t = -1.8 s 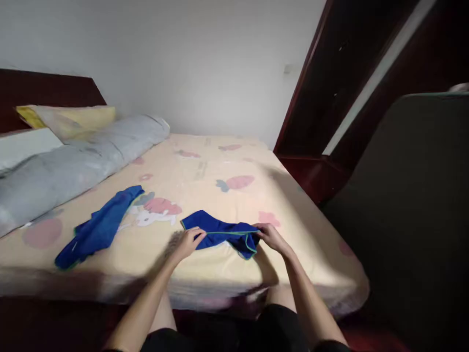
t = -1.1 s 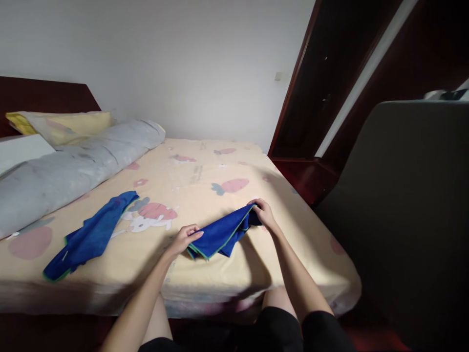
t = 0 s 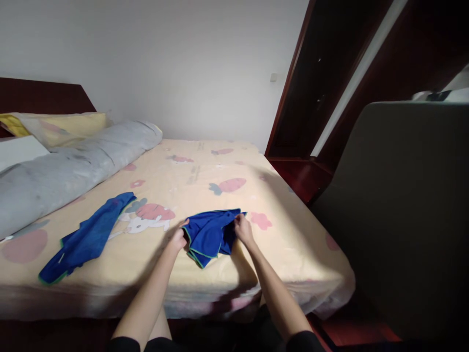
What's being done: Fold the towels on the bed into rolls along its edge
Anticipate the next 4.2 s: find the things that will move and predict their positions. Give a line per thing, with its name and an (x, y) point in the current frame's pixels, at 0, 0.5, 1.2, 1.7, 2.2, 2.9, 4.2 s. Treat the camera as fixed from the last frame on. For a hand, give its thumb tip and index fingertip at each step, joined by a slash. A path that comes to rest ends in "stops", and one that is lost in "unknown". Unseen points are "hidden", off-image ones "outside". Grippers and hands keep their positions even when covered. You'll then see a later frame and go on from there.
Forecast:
blue towel with green trim: (211, 233) (216, 240) (218, 245) (224, 243) (219, 230) (219, 231) (218, 235)
left hand: (197, 220)/(198, 221) (159, 225)/(163, 226) (199, 216)/(199, 209) (185, 199)/(181, 204) (164, 193)/(162, 197) unknown
right hand: (235, 221)/(233, 221) (273, 219)/(273, 219) (254, 218)/(257, 215) (271, 207)/(274, 209) (275, 199)/(279, 201) (259, 213)/(265, 202) (282, 255)/(287, 253)

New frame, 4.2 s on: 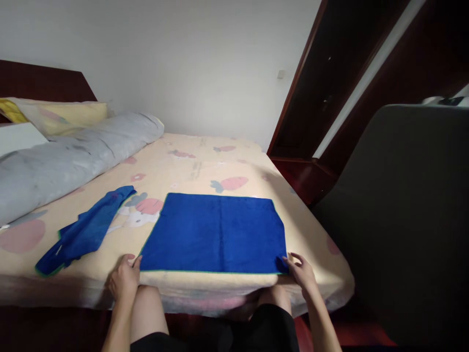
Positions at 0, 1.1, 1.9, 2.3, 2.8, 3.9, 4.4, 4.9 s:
blue towel with green trim: (218, 233) (220, 232) (220, 233) (220, 233) (220, 233) (221, 236) (221, 234) (227, 229)
left hand: (139, 256)/(134, 258) (137, 261)/(134, 261) (133, 263)/(130, 264) (184, 240)/(183, 227) (157, 247)/(157, 235) (218, 195)/(219, 195) (223, 198)/(222, 197) (217, 181)/(215, 183)
right hand: (283, 256)/(287, 254) (302, 261)/(305, 257) (305, 268)/(310, 263) (225, 252)/(227, 234) (272, 255)/(277, 248) (229, 282)/(227, 277) (221, 277)/(222, 269) (242, 259)/(243, 268)

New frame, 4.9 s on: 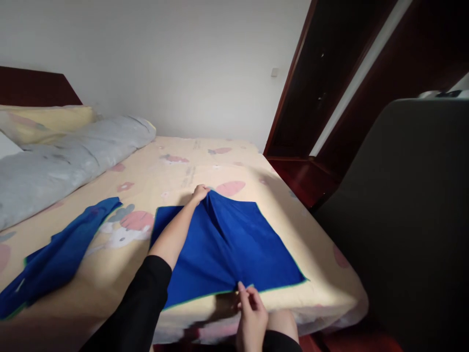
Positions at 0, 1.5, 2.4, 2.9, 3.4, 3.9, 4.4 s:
blue towel with green trim: (224, 244) (193, 231) (204, 240) (202, 262) (205, 249) stops
left hand: (212, 188)/(209, 191) (112, 189)/(114, 189) unknown
right hand: (241, 285)/(242, 295) (283, 195)/(286, 191) (323, 215)/(325, 207) (259, 210)/(263, 209) (248, 202)/(253, 205) (243, 203)/(247, 205) (223, 218)/(224, 207)

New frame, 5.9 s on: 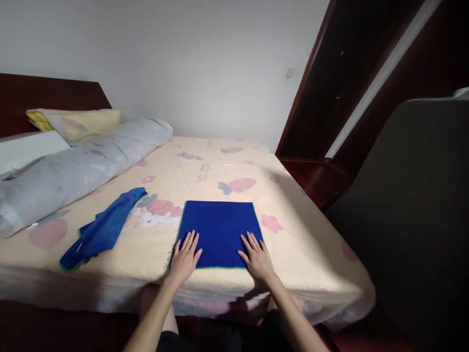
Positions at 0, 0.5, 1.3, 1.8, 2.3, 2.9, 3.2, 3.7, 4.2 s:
blue towel with green trim: (219, 233) (219, 233) (220, 234) (220, 234) (220, 234) (220, 234) (221, 235) (221, 190) (222, 215)
left hand: (199, 250)/(199, 234) (191, 255)/(190, 240) (174, 263)/(179, 247) (202, 243)/(199, 227) (184, 233)/(186, 231) (191, 205)/(193, 199) (192, 201)/(188, 202) (181, 165)/(176, 165) (176, 234)/(176, 234)
right hand: (239, 251)/(242, 235) (259, 252)/(266, 256) (273, 261)/(274, 251) (237, 238)/(242, 225) (256, 232)/(256, 224) (249, 205)/(248, 201) (249, 204)/(250, 202) (264, 168)/(266, 170) (269, 234)/(266, 234)

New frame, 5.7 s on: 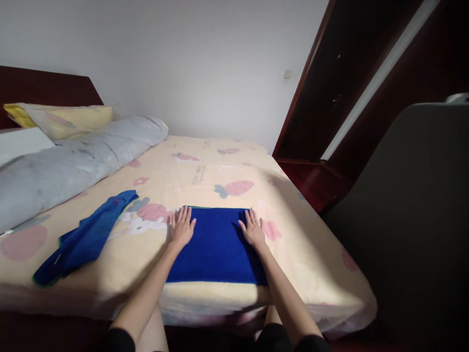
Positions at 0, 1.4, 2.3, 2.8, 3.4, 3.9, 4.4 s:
blue towel with green trim: (217, 243) (215, 235) (216, 235) (216, 235) (217, 227) stops
left hand: (194, 220)/(191, 207) (167, 250)/(170, 244) (213, 269)/(216, 249) (169, 265)/(180, 250) (173, 236)/(175, 232) (211, 241)/(215, 226) (181, 247)/(188, 233)
right hand: (238, 222)/(245, 212) (263, 248)/(261, 251) (215, 268)/(215, 248) (263, 263)/(256, 251) (261, 235)/(258, 235) (217, 241)/(213, 226) (250, 248)/(247, 234)

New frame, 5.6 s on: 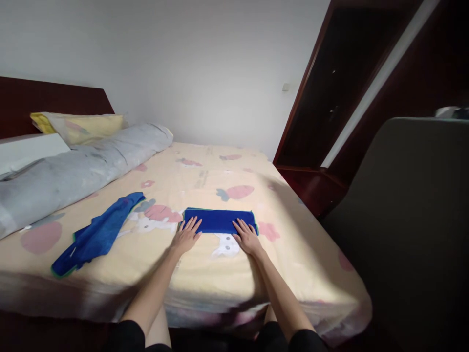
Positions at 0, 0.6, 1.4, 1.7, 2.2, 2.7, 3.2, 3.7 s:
blue towel with green trim: (219, 221) (219, 220) (218, 231) (218, 230) (218, 230) (218, 229) (227, 218) (247, 224)
left hand: (200, 231)/(202, 219) (182, 229)/(189, 223) (179, 228)/(181, 225) (198, 233)/(204, 220) (194, 239)/(198, 225) (182, 235)/(191, 223) (191, 237)/(195, 233) (223, 259)/(229, 253)
right hand: (234, 233)/(233, 221) (258, 232)/(251, 226) (258, 229)/(256, 223) (234, 233)/(231, 221) (243, 238)/(242, 225) (250, 234)/(245, 224) (261, 198)/(257, 192) (258, 188)/(250, 182)

